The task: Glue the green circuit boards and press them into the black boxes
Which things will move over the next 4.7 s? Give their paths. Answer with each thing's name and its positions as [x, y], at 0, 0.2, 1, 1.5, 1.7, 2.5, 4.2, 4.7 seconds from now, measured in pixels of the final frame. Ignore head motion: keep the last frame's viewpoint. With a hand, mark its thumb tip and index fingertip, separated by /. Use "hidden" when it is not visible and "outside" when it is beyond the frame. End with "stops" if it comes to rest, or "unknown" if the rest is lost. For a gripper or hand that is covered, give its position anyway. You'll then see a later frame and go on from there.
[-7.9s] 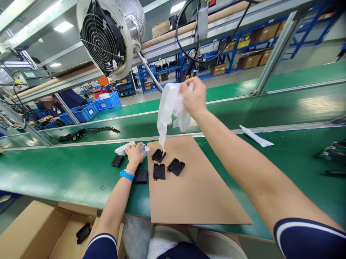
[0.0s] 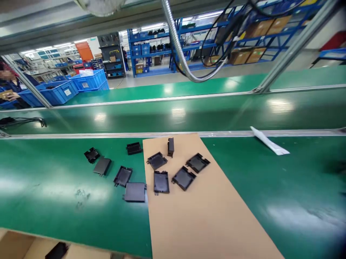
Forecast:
black plastic box: [161, 182] [161, 182] [165, 177] [152, 162] [165, 151] [179, 163] hidden hidden
black plastic box: [157, 160] [157, 160] [157, 160] [157, 160] [167, 141] [178, 152] [166, 141] hidden
black plastic box: [184, 178] [184, 178] [184, 178] [188, 187] [191, 192] [187, 194] hidden hidden
black plastic box: [198, 163] [198, 163] [198, 163] [200, 209] [201, 216] [196, 219] hidden hidden
black plastic box: [171, 147] [171, 147] [170, 152] [176, 168] [181, 175] [180, 176] hidden hidden
flat black plastic cover: [135, 192] [135, 192] [135, 192] [135, 192] [135, 192] [103, 172] hidden hidden
black plastic box: [123, 176] [123, 176] [123, 176] [123, 176] [123, 176] [97, 166] hidden hidden

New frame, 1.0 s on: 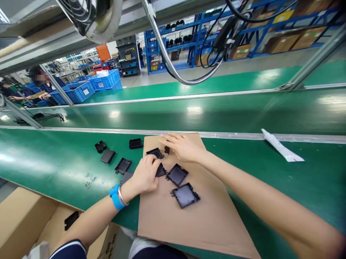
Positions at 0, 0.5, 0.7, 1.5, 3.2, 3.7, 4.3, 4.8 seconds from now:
black plastic box: [160, 170] [151, 156] [164, 148] [175, 159] hidden hidden hidden hidden
black plastic box: [155, 153] [155, 153] [159, 138] [174, 149] [168, 139] hidden hidden [177, 144]
black plastic box: [177, 175] [179, 180] [181, 186] [178, 188] hidden hidden [188, 186] [188, 186]
black plastic box: [185, 195] [188, 200] [188, 206] [184, 210] hidden hidden hidden [192, 208]
black plastic box: [168, 149] [171, 163] [176, 170] [175, 172] hidden hidden hidden hidden
flat black plastic cover: [128, 178] [128, 178] [128, 178] [107, 160] hidden hidden hidden hidden
black plastic box: [123, 166] [123, 166] [123, 166] [102, 154] hidden hidden hidden hidden
left hand: [155, 178]/[161, 162] [150, 161]/[149, 151] [163, 155]/[160, 144] [123, 169]/[128, 160] [173, 139]/[171, 135] unknown
right hand: [174, 149]/[164, 147] [179, 190]/[170, 168] [187, 199]/[176, 177] [182, 204]/[174, 173] [230, 177]/[237, 159] unknown

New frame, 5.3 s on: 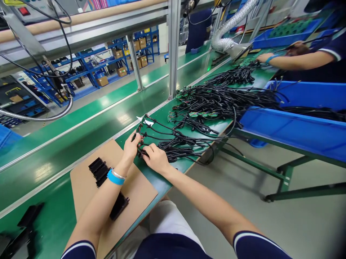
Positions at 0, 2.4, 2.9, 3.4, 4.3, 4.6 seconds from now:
bunch of black cables with green circuit boards: [143, 138] hidden [78, 163] [107, 211] [112, 216] [106, 213]
left hand: [140, 133]/[141, 138] [99, 154]/[119, 135] outside/[108, 216] [70, 230]/[71, 215] [91, 212]/[89, 218] [77, 202]/[78, 204]

